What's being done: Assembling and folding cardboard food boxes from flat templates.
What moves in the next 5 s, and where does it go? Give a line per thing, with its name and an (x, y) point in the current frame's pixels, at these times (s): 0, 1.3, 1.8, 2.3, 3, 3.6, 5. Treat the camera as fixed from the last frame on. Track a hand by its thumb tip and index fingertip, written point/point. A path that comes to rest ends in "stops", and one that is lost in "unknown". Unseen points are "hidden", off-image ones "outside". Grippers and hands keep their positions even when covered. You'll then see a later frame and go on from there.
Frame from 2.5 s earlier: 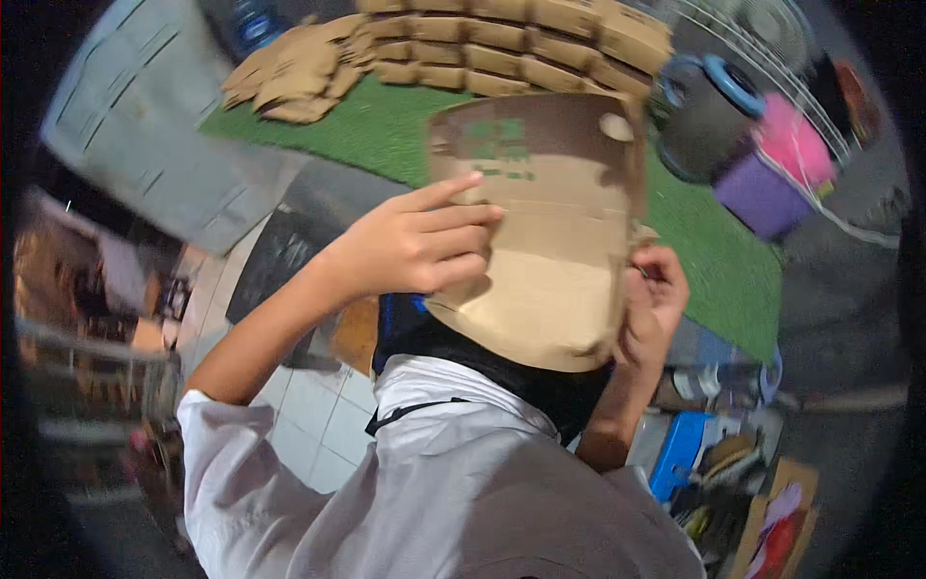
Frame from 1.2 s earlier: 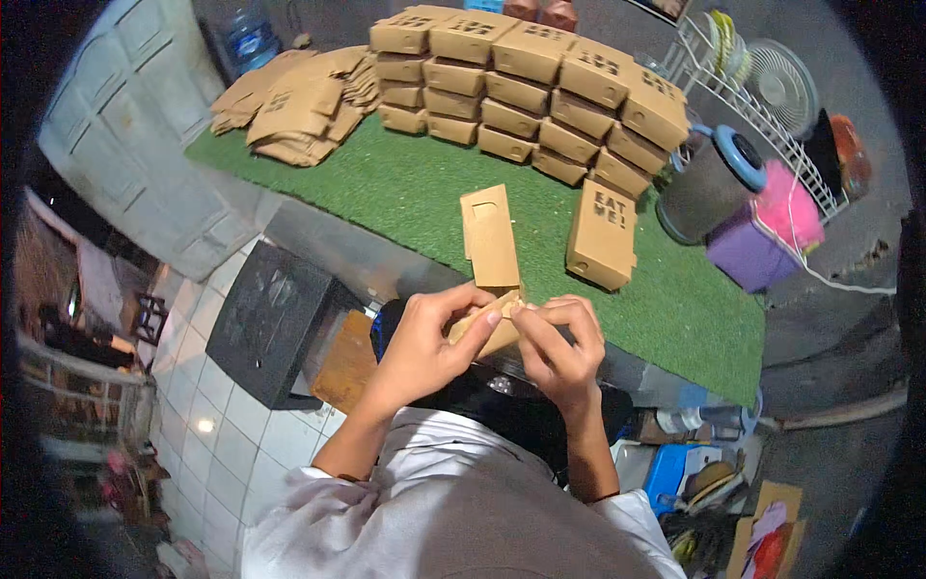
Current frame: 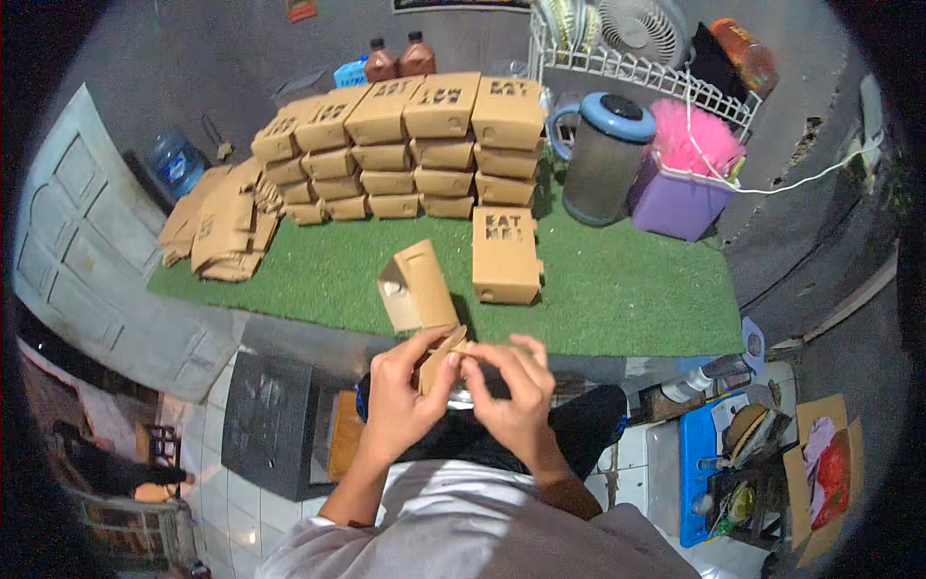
brown cardboard food box: (427, 311) (421, 283) (433, 318) (439, 304) (467, 392) (512, 425) (560, 437)
left hand: (455, 358)/(452, 329) (418, 338)/(417, 336) (433, 371)/(435, 365) (434, 367)/(422, 316) (497, 435)/(498, 422) (538, 445)/(539, 439) (527, 454)/(530, 424)
right hand: (470, 366)/(472, 349) (446, 342)/(443, 327) (449, 407)/(536, 317) (482, 373)/(531, 312) (530, 463)/(548, 412) (550, 464)/(556, 455) (561, 482)/(586, 455)

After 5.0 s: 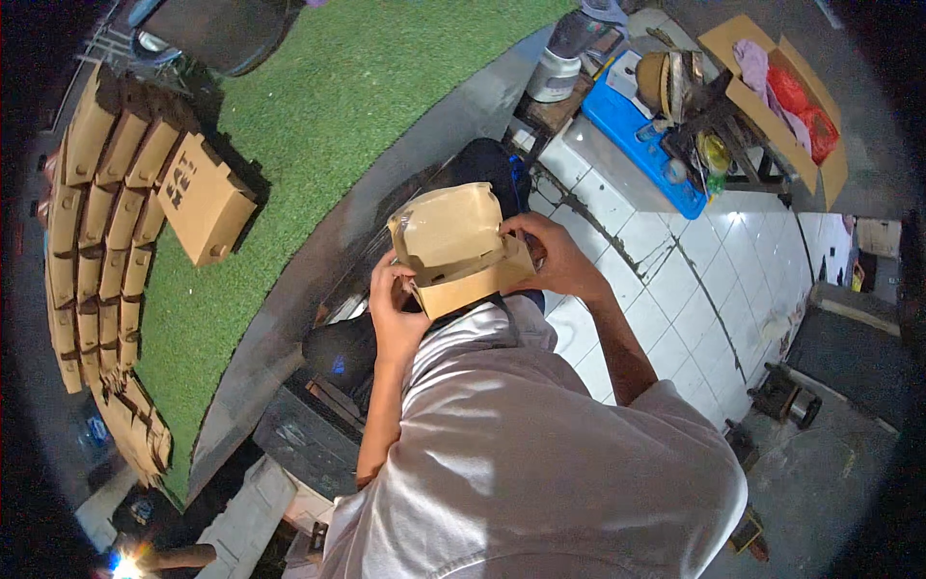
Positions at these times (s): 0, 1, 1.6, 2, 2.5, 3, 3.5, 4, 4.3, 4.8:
brown cardboard food box: (459, 252) (480, 248) (485, 260) (484, 262) (485, 265) (502, 248) (494, 280) (495, 296) (497, 297) (499, 289)
left hand: (448, 295)/(418, 269) (453, 276)/(432, 222) (430, 267)/(421, 236) (420, 257)/(427, 242) (426, 262)/(427, 233) (472, 279)/(452, 227) (460, 295)/(441, 273) (457, 302)/(436, 295) (451, 312)/(452, 274) (463, 318)/(450, 266)
right hand: (503, 295)/(504, 243) (496, 291)/(523, 250) (519, 299)/(533, 278) (521, 305)/(531, 287) (524, 297)/(533, 264) (525, 289)/(554, 218) (523, 302)/(540, 259) (526, 314)/(528, 260) (531, 319)/(529, 277) (524, 319)/(523, 269)

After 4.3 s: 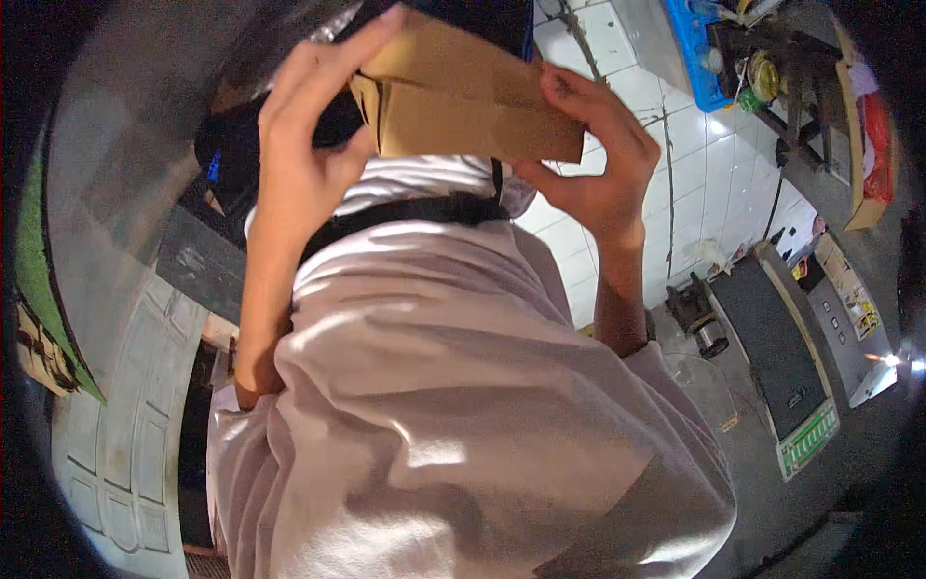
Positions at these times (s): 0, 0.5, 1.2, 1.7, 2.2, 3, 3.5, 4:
brown cardboard food box: (466, 98) (506, 78) (495, 93) (509, 110) (523, 125) (503, 126) (482, 131) (492, 84)
left hand: (372, 111)/(389, 40) (393, 124)/(387, 24) (378, 139)/(385, 77) (392, 139)/(395, 67) (428, 142)/(456, 56) (412, 145)/(447, 87) (403, 161)/(431, 80) (393, 134)/(358, 49)
right hand: (512, 151)/(538, 83) (503, 148)/(531, 66) (508, 160)/(524, 71) (510, 174)/(504, 95) (500, 187)/(500, 72) (474, 184)/(486, 66) (447, 186)/(470, 76) (503, 95)/(542, 10)

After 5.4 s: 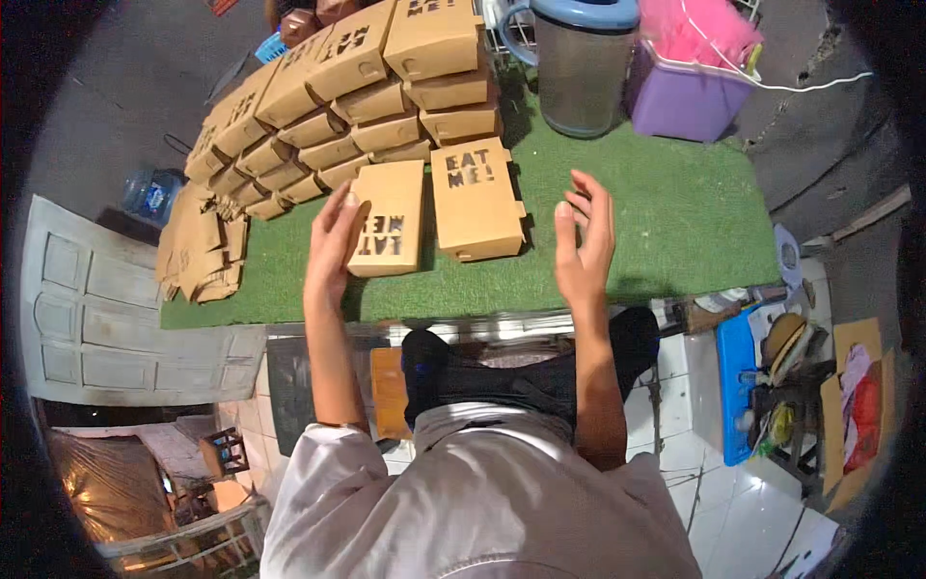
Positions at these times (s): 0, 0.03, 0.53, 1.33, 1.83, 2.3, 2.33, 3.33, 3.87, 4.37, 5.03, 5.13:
brown cardboard food box: (386, 217) (386, 216) (396, 195) (404, 206) stops
brown cardboard food box: (476, 198) (476, 198) (472, 191) (491, 191) (498, 198) (505, 197) (498, 196) (498, 190) (486, 199) (479, 197) (517, 204) (517, 204)
unfolded cardboard box template: hidden hidden hidden hidden (205, 215) (208, 212) (197, 218) (192, 227) (177, 217) (120, 308) (510, 368) (602, 361)
left hand: (353, 201)/(342, 187) (352, 200)/(342, 184) (402, 244)/(363, 196) (295, 236)/(264, 203) (216, 238)/(195, 219) (206, 251)/(192, 234) (206, 252)/(191, 235) (200, 235)/(192, 222) (160, 261)/(155, 258) (107, 357)/(101, 360) (363, 294)/(345, 261) (478, 269)/(467, 247)
right hand: (555, 203)/(571, 174) (561, 203)/(576, 175) (501, 225)/(521, 179) (486, 234)/(520, 181) (481, 232)/(521, 182) (486, 238)/(519, 183) (485, 240)/(517, 184) (480, 240)/(511, 188) (504, 237)/(526, 189) (503, 234)/(522, 188) (549, 335)/(569, 280) (534, 529)/(559, 491)

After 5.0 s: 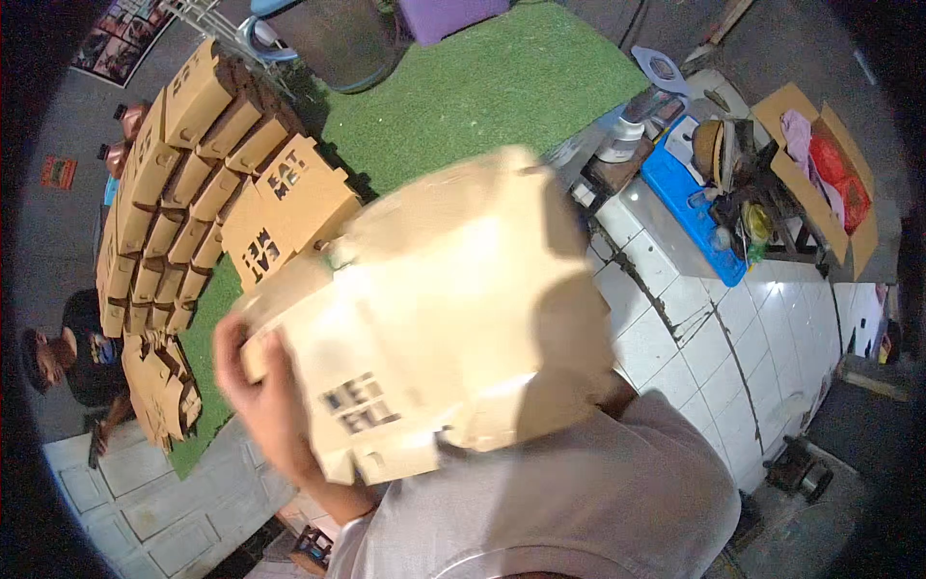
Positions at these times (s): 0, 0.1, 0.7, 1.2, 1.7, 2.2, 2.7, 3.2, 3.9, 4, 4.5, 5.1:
unfolded cardboard box template: (434, 326) (500, 270) (549, 200) (546, 199) (534, 188) (505, 168) (508, 153) (533, 157) (512, 152) (507, 153) (502, 140) (508, 143)
left hand: (268, 335)/(244, 317) (339, 255)/(321, 243) (346, 200)/(314, 172) (339, 195)/(310, 172) (538, 311)/(527, 241) (514, 274)/(526, 237) (527, 281)/(540, 220) (557, 287)/(565, 244) (516, 248)/(511, 246) (515, 244)/(511, 244) (516, 243)/(514, 245) (520, 247)/(519, 250)
right hand: (444, 275)/(433, 215) (546, 466)/(541, 417) (593, 221)/(602, 203) (593, 219)/(597, 194) (613, 201)/(590, 185) (577, 242)/(623, 158) (530, 273)/(547, 230) (546, 279)/(578, 218) (553, 247)/(551, 230) (546, 243)/(551, 225) (530, 241)/(544, 217) (530, 243)/(551, 212)

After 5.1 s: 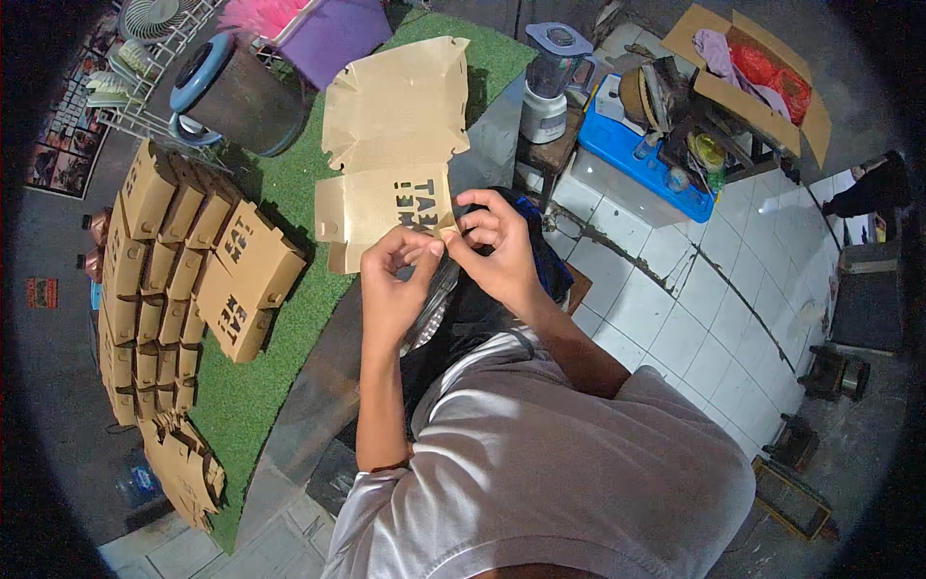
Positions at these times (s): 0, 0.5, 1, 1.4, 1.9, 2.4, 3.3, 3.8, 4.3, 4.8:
unfolded cardboard box template: (394, 156) (388, 144) (390, 148) (371, 145) (364, 160) (384, 154) (405, 136) (421, 141) (448, 150) (439, 146)
left hand: (437, 244)/(437, 247) (431, 233)/(432, 231) (439, 214)/(438, 196) (360, 220)/(342, 182) (354, 255)/(349, 251) (371, 244)/(382, 247) (390, 248)/(386, 249) (393, 246)/(387, 244) (412, 251)/(389, 237) (394, 250)/(375, 237)
right hand: (446, 237)/(457, 202) (451, 235)/(458, 231) (453, 232)/(450, 219) (434, 239)/(438, 193) (403, 262)/(393, 249) (420, 250)/(419, 239) (410, 241)/(411, 237) (411, 238)/(408, 234) (410, 235)/(404, 227) (396, 238)/(391, 226)

